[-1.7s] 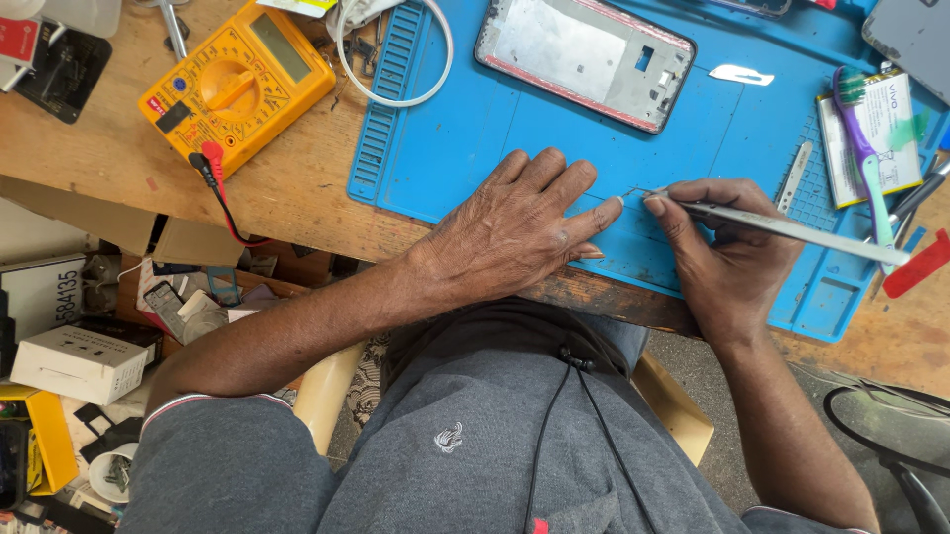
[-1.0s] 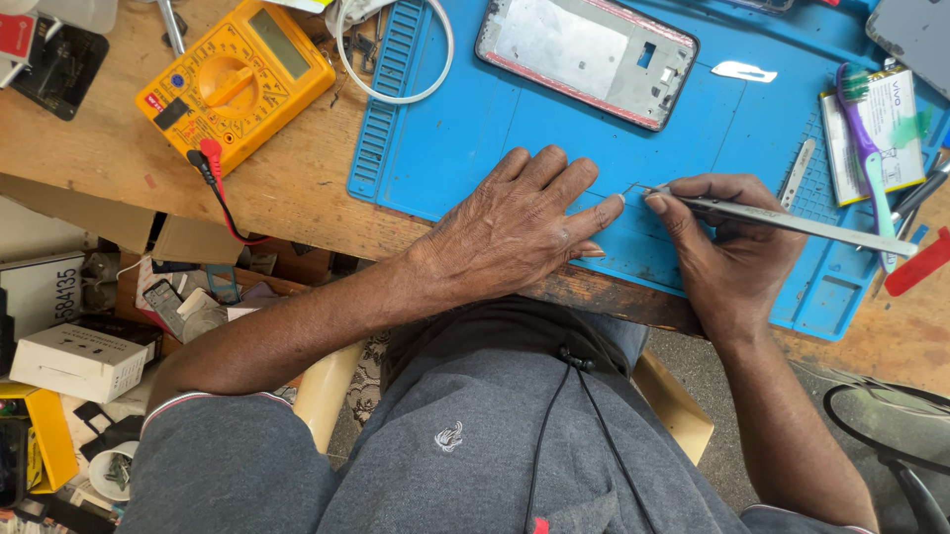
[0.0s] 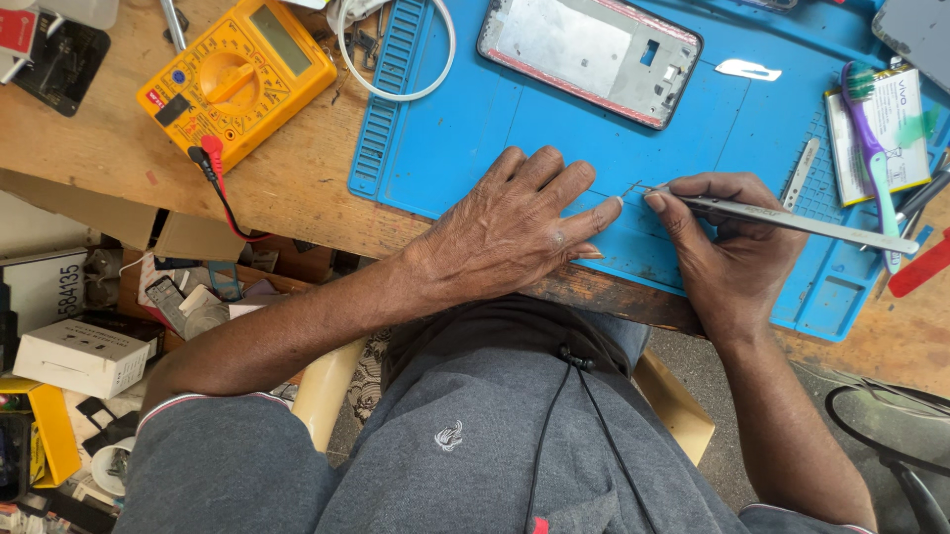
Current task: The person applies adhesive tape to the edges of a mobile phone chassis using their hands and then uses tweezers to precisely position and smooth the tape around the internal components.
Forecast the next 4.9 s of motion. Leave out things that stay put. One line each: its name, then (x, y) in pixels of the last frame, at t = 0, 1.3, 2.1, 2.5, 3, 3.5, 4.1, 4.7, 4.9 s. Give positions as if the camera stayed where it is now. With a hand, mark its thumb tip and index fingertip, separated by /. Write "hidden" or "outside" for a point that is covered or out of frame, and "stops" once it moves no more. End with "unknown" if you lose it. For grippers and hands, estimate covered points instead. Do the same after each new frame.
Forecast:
long metal tweezers: (782, 220) (778, 222) (812, 219) (817, 217) (770, 226) stops
right hand: (660, 197)/(680, 192) (658, 198)/(677, 195) (685, 182)/(706, 181) (689, 189)/(705, 181) (655, 200)/(668, 189) stops

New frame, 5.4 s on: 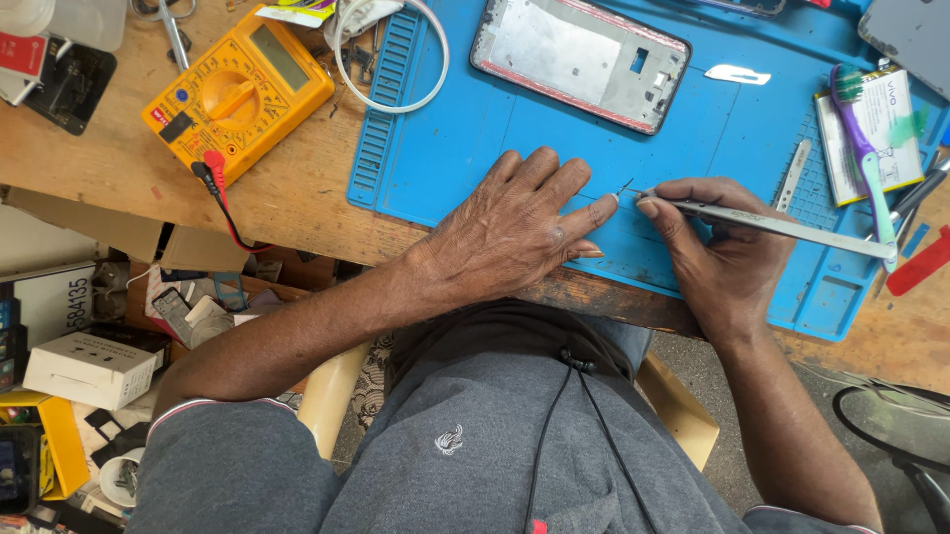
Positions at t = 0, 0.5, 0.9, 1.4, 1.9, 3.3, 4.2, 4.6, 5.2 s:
long metal tweezers: (767, 224) (770, 222) (774, 218) (789, 217) (779, 208) (810, 222) (813, 212) stops
left hand: (589, 260)/(612, 199) (591, 263)/(611, 202) (591, 259)/(612, 201) (593, 262)/(613, 200) (595, 264)/(613, 201) (597, 254)/(609, 201) (349, 155)/(339, 139) (133, 9)/(114, 15) (189, 66)/(173, 59)
right hand: (655, 199)/(667, 193) (656, 199)/(671, 191) (659, 197)/(674, 189) (669, 192)/(683, 184) (661, 190)/(674, 185) (687, 185)/(698, 180) (810, 245)/(801, 259) (816, 286)/(803, 276) (863, 276)/(854, 264)

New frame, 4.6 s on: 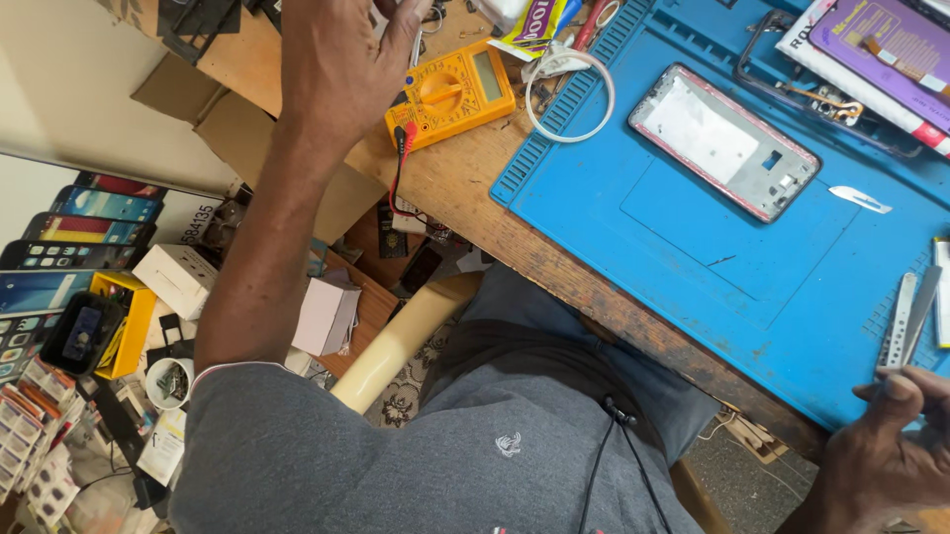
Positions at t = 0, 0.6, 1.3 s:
left hand: (418, 6)/(404, 6) (442, 50)/(441, 41) (586, 186)/(595, 160)
right hand: (889, 403)/(876, 394) (941, 412)/(933, 399) outside

